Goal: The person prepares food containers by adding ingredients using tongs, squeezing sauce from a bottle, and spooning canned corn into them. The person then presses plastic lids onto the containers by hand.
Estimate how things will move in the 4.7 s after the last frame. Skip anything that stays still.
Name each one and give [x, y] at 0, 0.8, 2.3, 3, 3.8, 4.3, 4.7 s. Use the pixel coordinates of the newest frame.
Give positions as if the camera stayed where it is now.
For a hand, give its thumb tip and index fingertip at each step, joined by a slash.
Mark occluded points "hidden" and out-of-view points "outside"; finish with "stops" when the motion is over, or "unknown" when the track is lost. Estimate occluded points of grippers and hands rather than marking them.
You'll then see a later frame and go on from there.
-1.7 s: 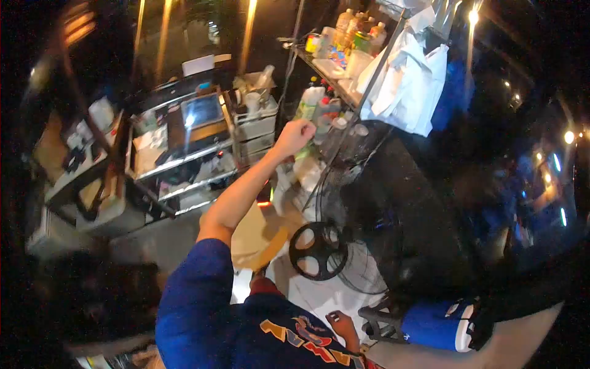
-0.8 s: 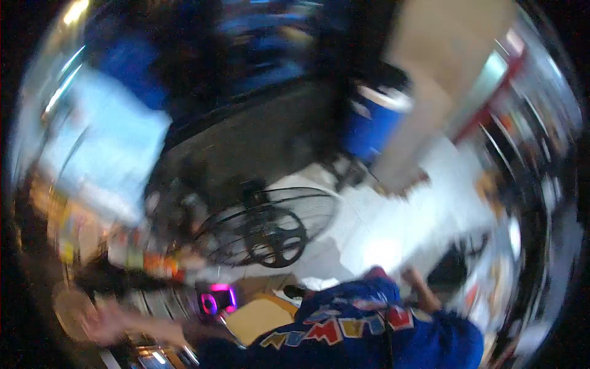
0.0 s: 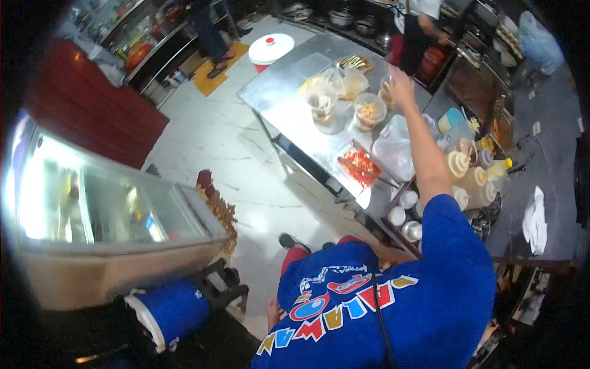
clear round plastic lid: [392, 83] [396, 95] [384, 101] [398, 114] [396, 109] [392, 110] [392, 115]
left hand: [277, 295]/[279, 294] [246, 77]/[248, 77] [400, 69]/[385, 79] [401, 83]/[400, 89] [407, 73]/[401, 80] [399, 84]/[392, 95] [397, 92]/[395, 92]
right hand: [383, 82]/[387, 71] [380, 79]/[385, 73] [403, 82]/[398, 88] [413, 94]/[409, 102] [410, 86]/[403, 97] [404, 84]/[401, 92] [403, 91]/[402, 99]

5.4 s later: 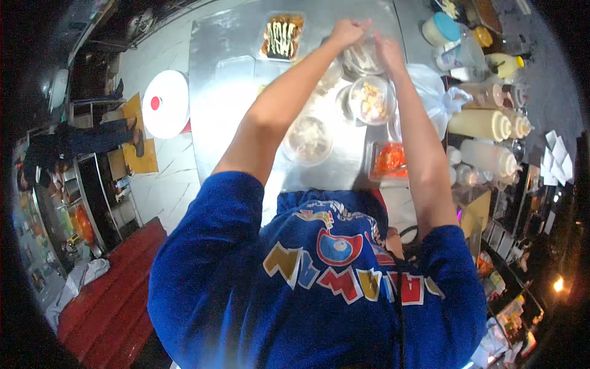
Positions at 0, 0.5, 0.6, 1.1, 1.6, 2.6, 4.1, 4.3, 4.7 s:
left hand: [366, 25]/[360, 29] [360, 24]/[359, 28] [351, 7]/[358, 16] [213, 111]/[221, 107] [242, 161]/[251, 160] [304, 221]/[298, 218] [266, 223]/[267, 222] [255, 215]/[256, 213] [201, 253]/[200, 249]
right hand: [374, 31]/[372, 40] [369, 29]/[363, 28] [361, 27]/[361, 23] [342, 47]/[356, 27] [334, 37]/[346, 20] [366, 235]/[365, 233] [303, 196]/[308, 196] [290, 193]/[297, 192] [229, 199]/[237, 192]

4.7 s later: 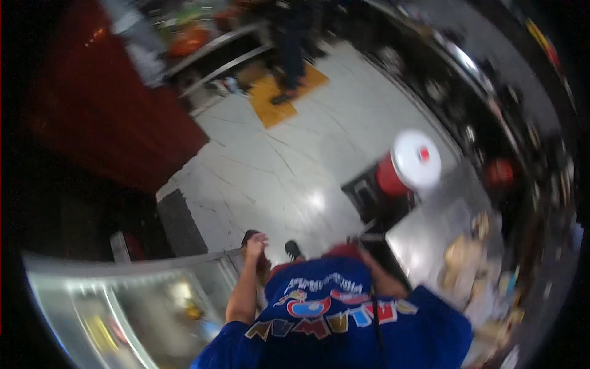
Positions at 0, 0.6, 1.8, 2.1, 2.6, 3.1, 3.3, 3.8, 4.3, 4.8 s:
left hand: [264, 240]/[267, 237] [270, 215]/[272, 214] [307, 176]/[305, 178] [311, 182]/[310, 183] [328, 238]/[325, 235] [358, 259]/[354, 255] [359, 258]/[358, 256] [344, 272]/[342, 270] [318, 313]/[316, 306] [343, 258]/[345, 250]
right hand: [348, 248]/[351, 249] [339, 198]/[336, 203] unknown

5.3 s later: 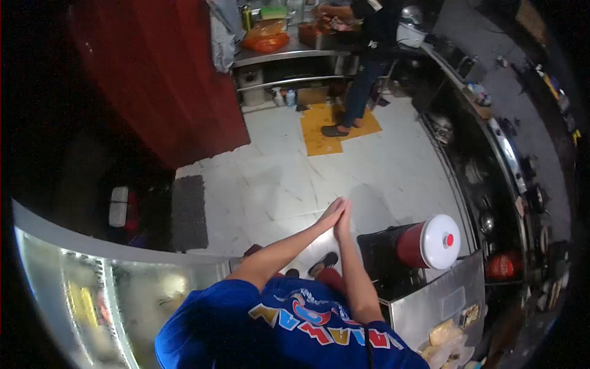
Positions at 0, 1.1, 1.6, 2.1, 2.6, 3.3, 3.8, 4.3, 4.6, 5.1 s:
left hand: [343, 202]/[338, 196] [288, 101]/[277, 87] [274, 69]/[265, 60] [272, 55]/[264, 47] [269, 58]/[262, 51] [270, 62]/[263, 51] [269, 61]/[263, 51] [274, 94]/[277, 95] [271, 88]/[272, 89] [306, 104]/[307, 103]
right hand: [345, 203]/[339, 199] [314, 91]/[324, 82] [294, 65]/[302, 58] [286, 49]/[291, 43] [279, 53]/[287, 48] [282, 55]/[288, 48] [283, 55]/[288, 48] [302, 102]/[302, 103] [327, 176]/[324, 179] [327, 98]/[327, 101]

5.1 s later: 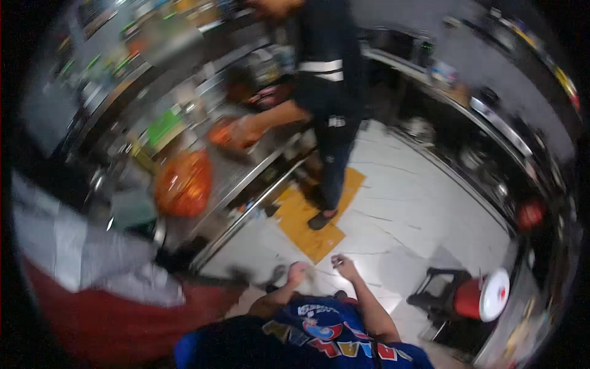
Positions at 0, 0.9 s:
right hand: [333, 262]/[333, 260] [364, 290]/[361, 291]

